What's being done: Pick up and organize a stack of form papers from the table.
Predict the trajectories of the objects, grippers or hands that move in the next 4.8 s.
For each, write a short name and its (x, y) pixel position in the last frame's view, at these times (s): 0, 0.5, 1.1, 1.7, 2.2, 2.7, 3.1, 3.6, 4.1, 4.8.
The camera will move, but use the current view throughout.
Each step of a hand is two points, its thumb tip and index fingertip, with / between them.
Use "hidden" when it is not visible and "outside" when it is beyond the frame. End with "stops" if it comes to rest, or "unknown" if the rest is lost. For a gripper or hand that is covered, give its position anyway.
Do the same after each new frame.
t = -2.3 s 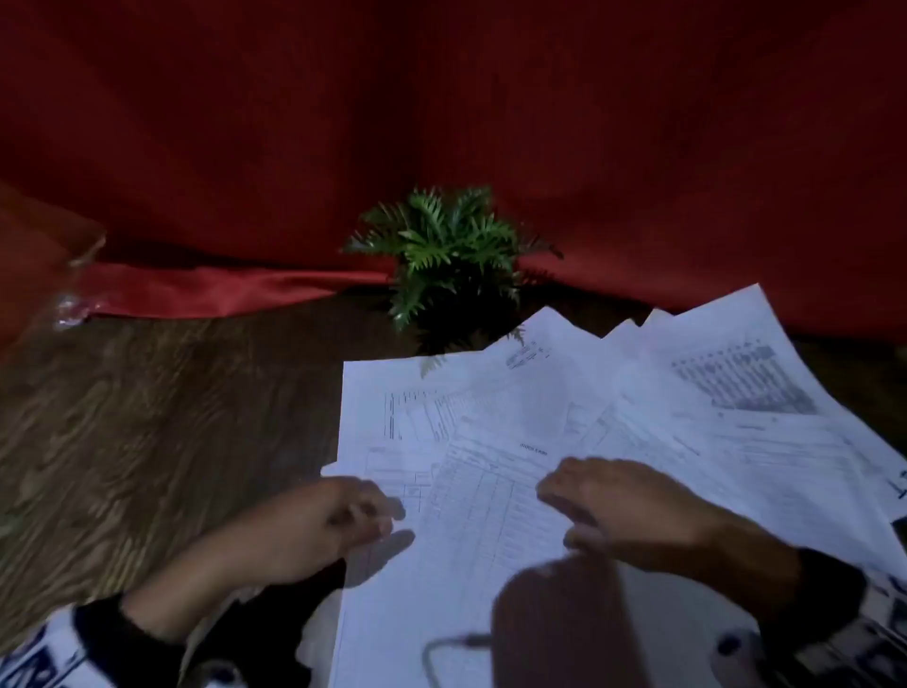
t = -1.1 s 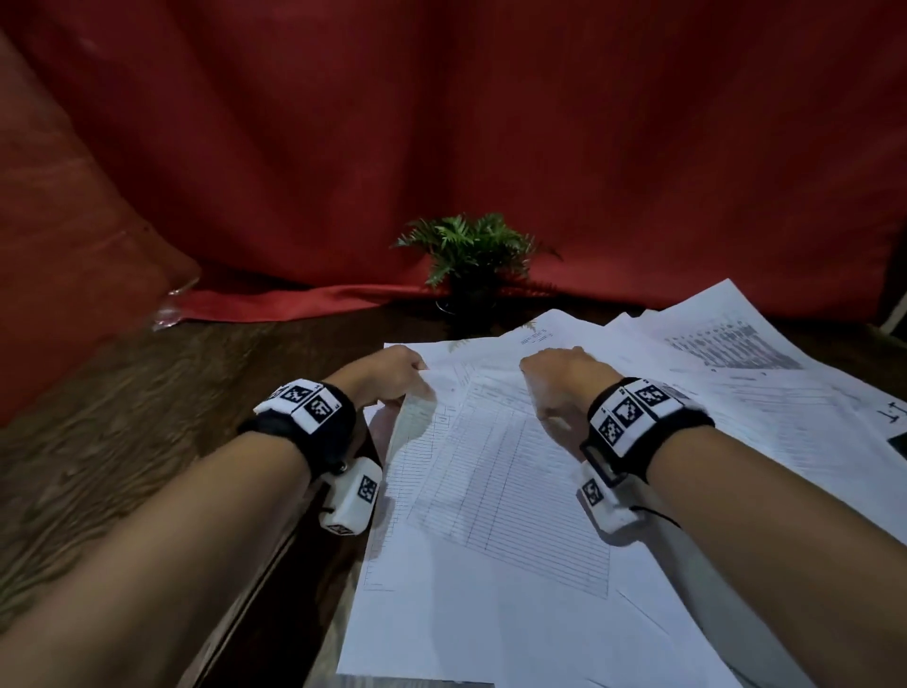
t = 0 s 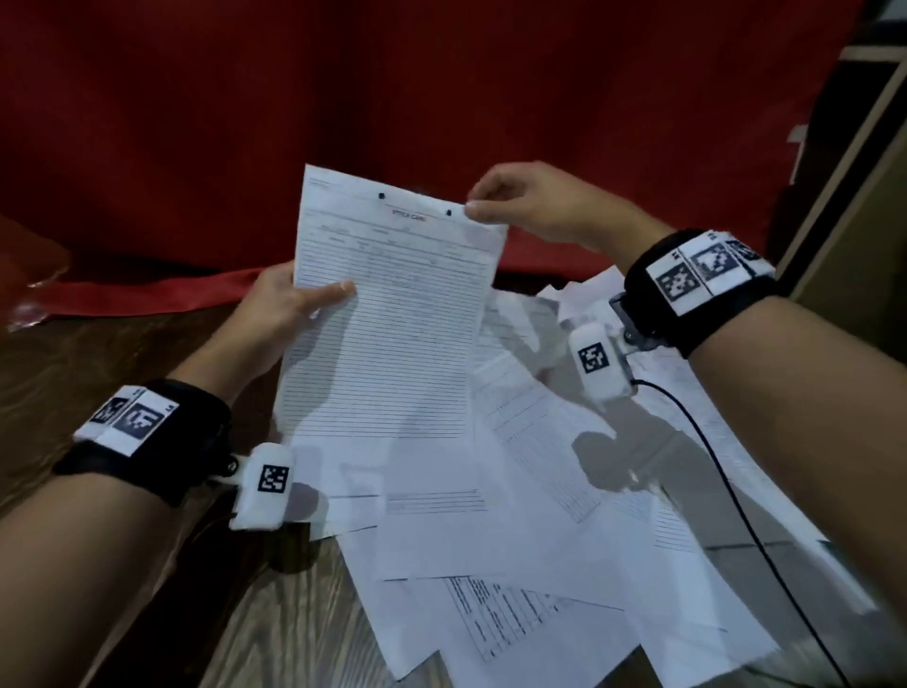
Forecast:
stack of stock card forms: (371, 362) (330, 332) (322, 227) (420, 233) (377, 205) (392, 251) (363, 231) (229, 199) (221, 226) (157, 257)
stock card form sheet: (390, 340) (329, 325) (320, 221) hidden hidden hidden hidden hidden hidden hidden
stock card form sheet: (546, 454) (555, 444) (536, 318) (433, 234) (383, 209) (390, 252) (361, 232) (227, 201) (219, 229) (159, 261)
stock card form sheet: (446, 511) (446, 511) (446, 511) (446, 511) (446, 511) (446, 511) (446, 511) (474, 450) (492, 350) (466, 397)
left hand: (351, 282)/(356, 267) (293, 271)/(297, 260) (302, 190)/(294, 167) (367, 190)/(361, 162) (319, 178)/(307, 152) (323, 215)/(313, 191) (327, 248)/(326, 229) (215, 219)/(210, 205) (202, 240)/(198, 223) (148, 266)/(136, 251)
right hand: (466, 211)/(473, 210) (617, 385)/(629, 346) (565, 233)/(572, 223) (429, 112)/(427, 78) (472, 188)/(466, 175) (465, 218)/(460, 195) (501, 264)/(487, 263) (513, 387)/(531, 345) (521, 289)/(507, 296) (422, 355)/(410, 338)

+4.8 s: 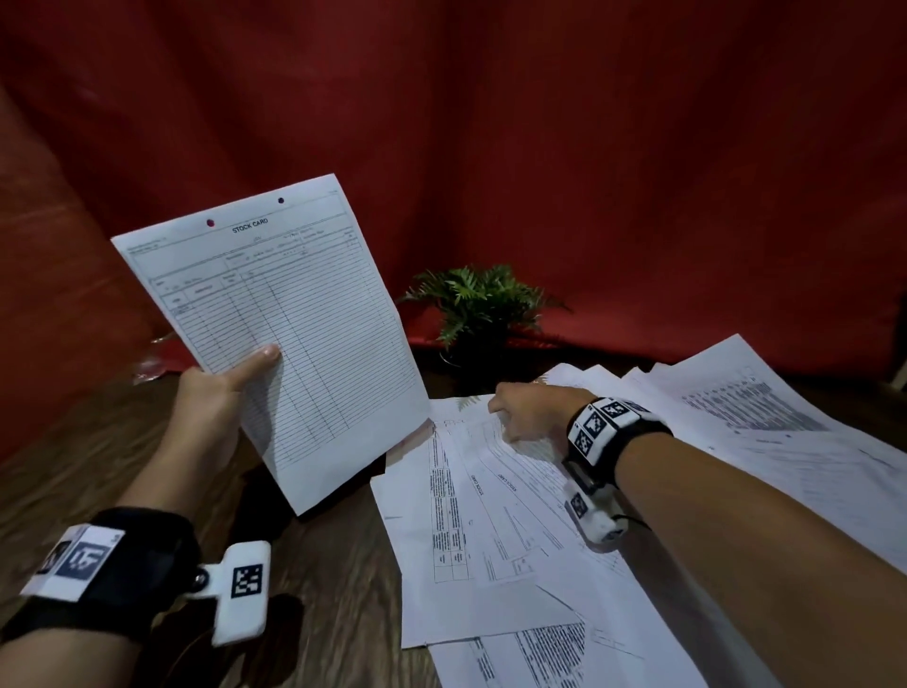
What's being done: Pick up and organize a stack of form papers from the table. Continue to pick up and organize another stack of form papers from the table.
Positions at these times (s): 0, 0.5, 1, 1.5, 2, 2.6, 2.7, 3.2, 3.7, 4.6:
stack of stock card forms: (283, 338) (297, 348) (378, 283) (518, 365) (510, 365) (518, 353) (515, 355) (404, 331) (390, 340) (444, 369)
stock card form sheet: (283, 340) (297, 351) (378, 283) hidden hidden hidden hidden hidden hidden hidden
stock card form sheet: (567, 496) (568, 494) (566, 353) (614, 392) (592, 396) (580, 369) (571, 372) (432, 339) (414, 349) hidden
stock card form sheet: (664, 586) (664, 586) (664, 586) (664, 586) (664, 586) (664, 586) (664, 586) (666, 538) (686, 554) (460, 376)
left hand: (275, 346)/(265, 330) (280, 350)/(267, 335) (378, 334)/(379, 326) (432, 263)/(463, 270) (467, 317)/(450, 282) (491, 374)/(471, 355) (480, 376)/(475, 364) (374, 355)/(376, 343) (367, 362)/(366, 349) (413, 379)/(415, 362)
right hand: (509, 438)/(495, 418) (511, 433)/(502, 425) (557, 269)/(566, 271) (605, 271)/(599, 271) (611, 304)/(614, 274) (597, 341)/(589, 308) (601, 344)/(588, 311) (714, 478)/(740, 436) (740, 448)/(747, 439) (665, 473)/(650, 451)

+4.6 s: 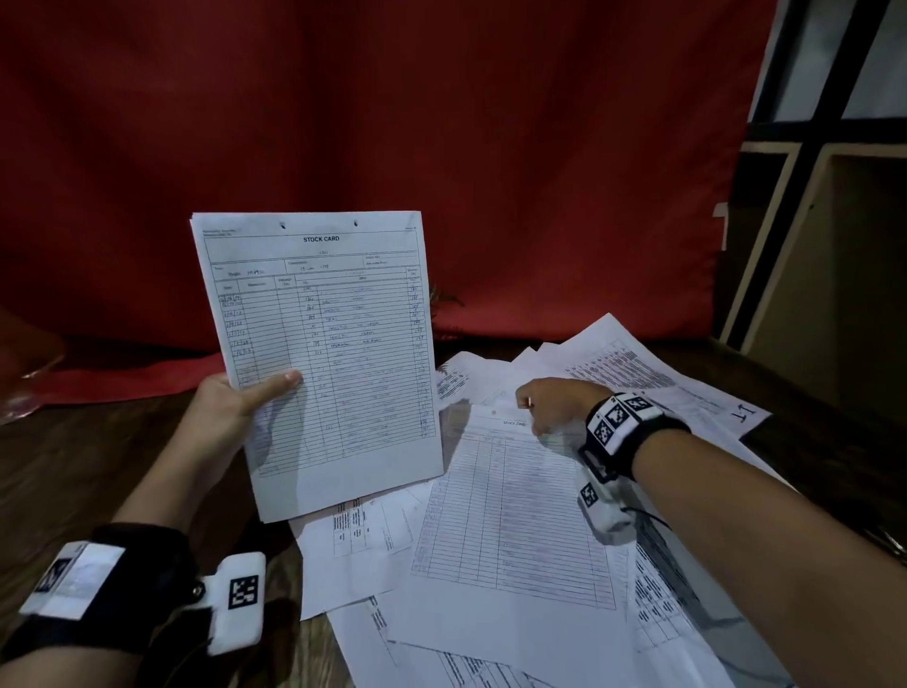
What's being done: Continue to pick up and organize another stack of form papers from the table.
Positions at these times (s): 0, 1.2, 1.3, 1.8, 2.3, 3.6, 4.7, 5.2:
stack of stock card forms: (326, 362) (400, 361) (400, 359) (376, 349) (358, 326) (281, 327) (162, 359) (156, 352)
stock card form sheet: (517, 532) (400, 373) (403, 366) (376, 349) (358, 326) (281, 327) (162, 359) (156, 352)
stock card form sheet: hidden hidden hidden (388, 514) (388, 514) (388, 514) (375, 483) (370, 482)
left hand: (294, 374)/(297, 358) (351, 350)/(375, 364) (271, 311)/(345, 314) (317, 337)/(315, 311) (308, 307)/(293, 294) (246, 318)/(237, 302) (118, 364)/(96, 344) (105, 352)/(83, 338)
right hand: (540, 432)/(528, 415) (426, 221)/(423, 227) (424, 217)/(420, 224) (448, 275)/(466, 266) (436, 283)/(457, 262) (455, 437)/(438, 431) (401, 427)/(397, 421) (395, 422)/(391, 420)

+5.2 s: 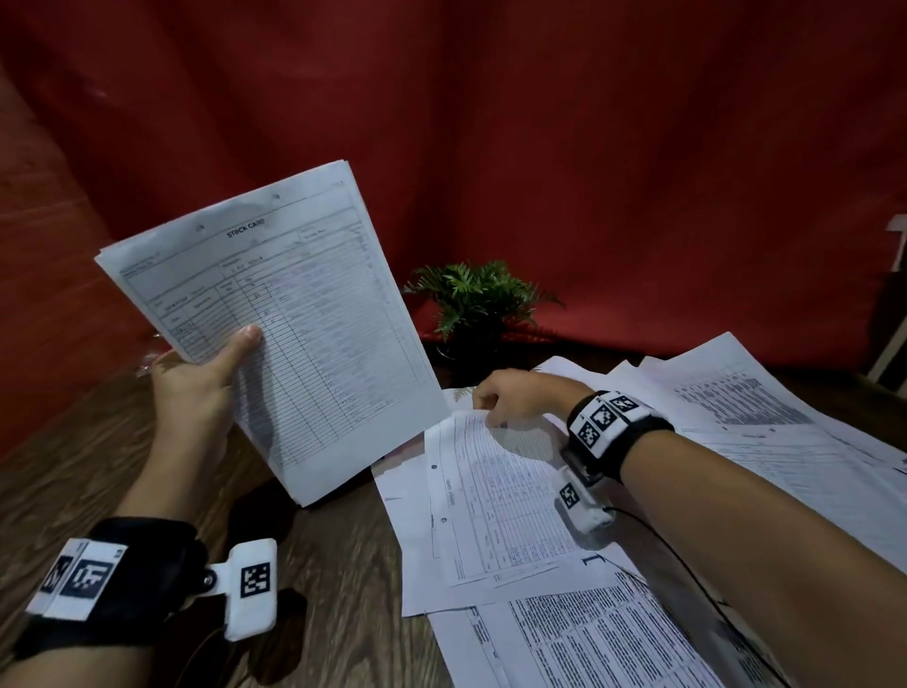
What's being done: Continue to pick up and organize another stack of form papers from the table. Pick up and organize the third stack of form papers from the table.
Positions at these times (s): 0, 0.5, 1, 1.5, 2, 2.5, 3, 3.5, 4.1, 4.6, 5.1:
stack of stock card forms: (288, 329) (331, 287) (488, 369) (527, 303) (512, 340) (415, 313) (376, 313) (359, 299) (420, 293) (507, 312) (536, 338)
stock card form sheet: (288, 329) (331, 287) hidden hidden hidden hidden hidden hidden hidden hidden hidden
stock card form sheet: (503, 494) (546, 257) (553, 390) (630, 311) (586, 350) (437, 318) (380, 317) (373, 304) (457, 300) (587, 323) (637, 353)
stock card form sheet: (760, 628) (760, 628) (760, 628) (760, 628) (760, 628) (587, 496) (559, 474) (604, 363) (854, 363) (843, 527) (868, 573)
left hand: (248, 325)/(229, 310) (315, 285)/(296, 275) (429, 318)/(434, 333) (454, 256)/(437, 263) (472, 336)/(470, 320) (387, 317)/(382, 306) (354, 322)/(342, 308) (349, 310)/(333, 298) (402, 303)/(394, 295) (484, 316)/(481, 302) (511, 332)/(510, 315)
right hand: (493, 424)/(491, 421) (588, 196)/(595, 193) (573, 272)/(569, 272) (610, 248)/(632, 215) (590, 331)/(578, 303) (538, 459)/(505, 432) (521, 439)/(523, 422) (602, 290)/(588, 276) (835, 280)/(815, 280) (872, 468)/(878, 463) (848, 477)/(863, 468)

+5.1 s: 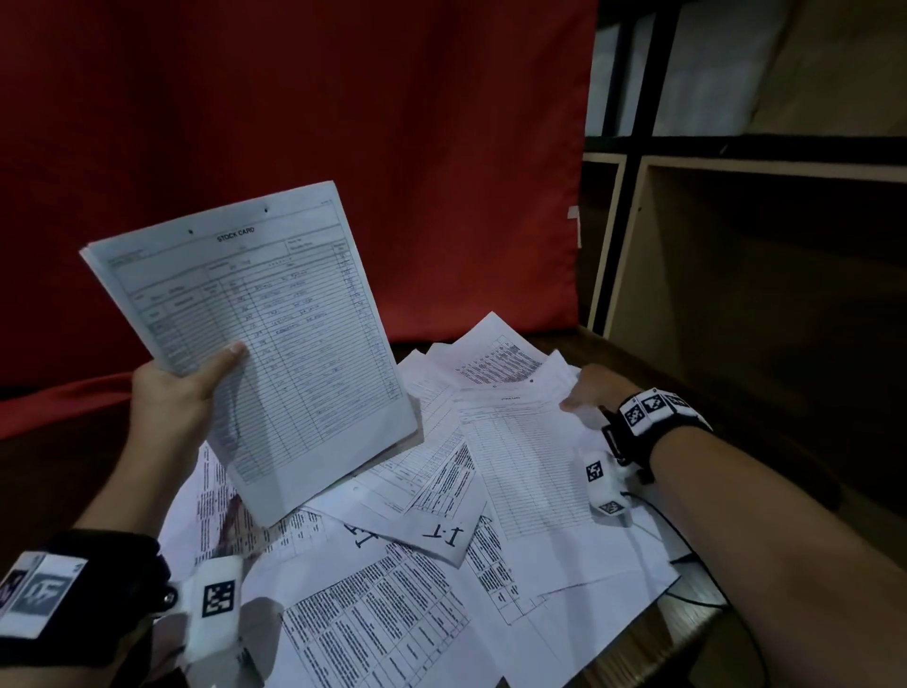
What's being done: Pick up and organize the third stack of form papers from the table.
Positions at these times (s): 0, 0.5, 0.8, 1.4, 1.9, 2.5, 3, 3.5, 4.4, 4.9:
stack of stock card forms: (269, 348) (190, 275) (274, 376) (227, 358) (134, 349) (93, 353) (90, 362) (61, 373) (155, 363) (204, 357)
stock card form sheet: (269, 348) (190, 275) hidden hidden hidden hidden hidden hidden hidden hidden
stock card form sheet: (553, 475) (354, 360) (254, 366) (189, 366) (104, 358) (63, 361) (59, 368) (33, 377) (152, 363) (215, 356)
stock card form sheet: (411, 468) (411, 468) (411, 468) (411, 468) (411, 468) (347, 458) (348, 461) (354, 444) (526, 359) (561, 448)
left hand: (241, 347)/(232, 330) (220, 332)/(216, 323) (216, 346)/(231, 351) (165, 348)/(149, 323) (102, 348)/(91, 339) (61, 361)/(50, 347) (65, 371)/(49, 361) (29, 383)/(15, 364) unknown
right hand: (561, 407)/(573, 397) (408, 269)/(396, 252) (338, 257)/(334, 246) (287, 325)/(285, 308) (392, 380)/(386, 375) (343, 445)/(315, 420) (342, 449)/(312, 415) (347, 402)/(344, 394) (537, 290)/(548, 298) (557, 400)/(564, 385)

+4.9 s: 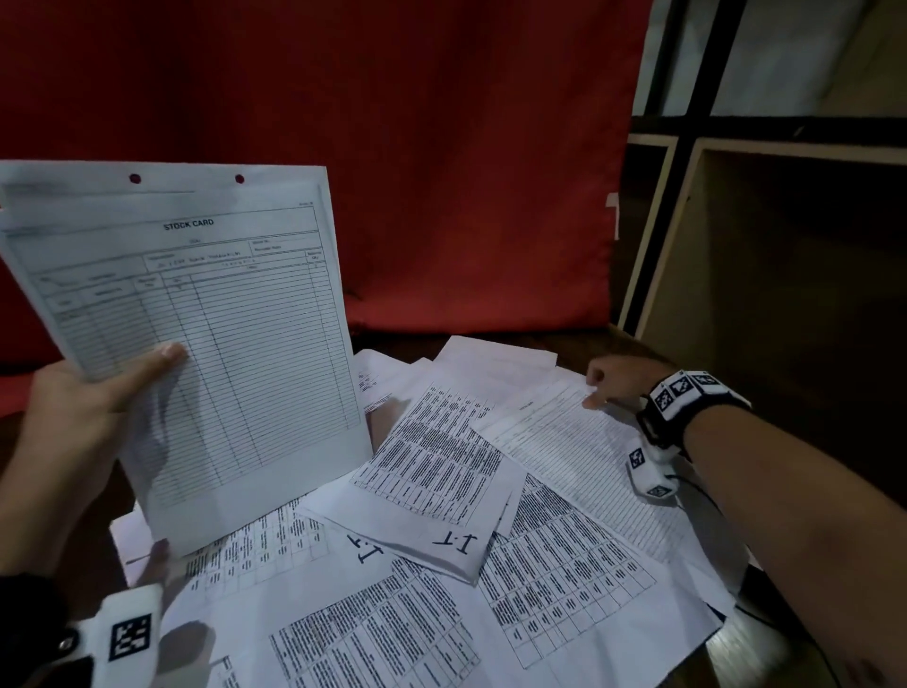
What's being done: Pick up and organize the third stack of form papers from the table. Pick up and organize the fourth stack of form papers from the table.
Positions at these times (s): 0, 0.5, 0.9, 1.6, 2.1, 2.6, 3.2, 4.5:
stack of stock card forms: (198, 348) (175, 351) (150, 319) (198, 376) (202, 355) (176, 355) (172, 361) (177, 340)
stock card form sheet: (198, 355) (175, 354) (151, 327) hidden hidden hidden hidden hidden
stock card form sheet: (588, 461) (573, 433) (307, 324) (88, 370) (83, 379) (109, 363) (104, 369) hidden
printed text table sheet: (432, 461) (432, 461) (432, 461) (432, 461) (432, 461) (432, 461) (397, 459) (359, 351)
left hand: (162, 335)/(168, 348) (115, 332)/(122, 335) (132, 321)/(123, 310) (59, 315)/(134, 317) (124, 343)/(99, 315) (100, 340)/(86, 314) (82, 348)/(72, 317) (100, 278)/(93, 250)
right hand: (584, 405)/(592, 389) (562, 355)/(569, 356) (444, 205)/(443, 203) (315, 253)/(316, 263) (284, 281)/(285, 254) (320, 408)/(326, 405) (336, 422)/(347, 421) (248, 180)/(240, 196)

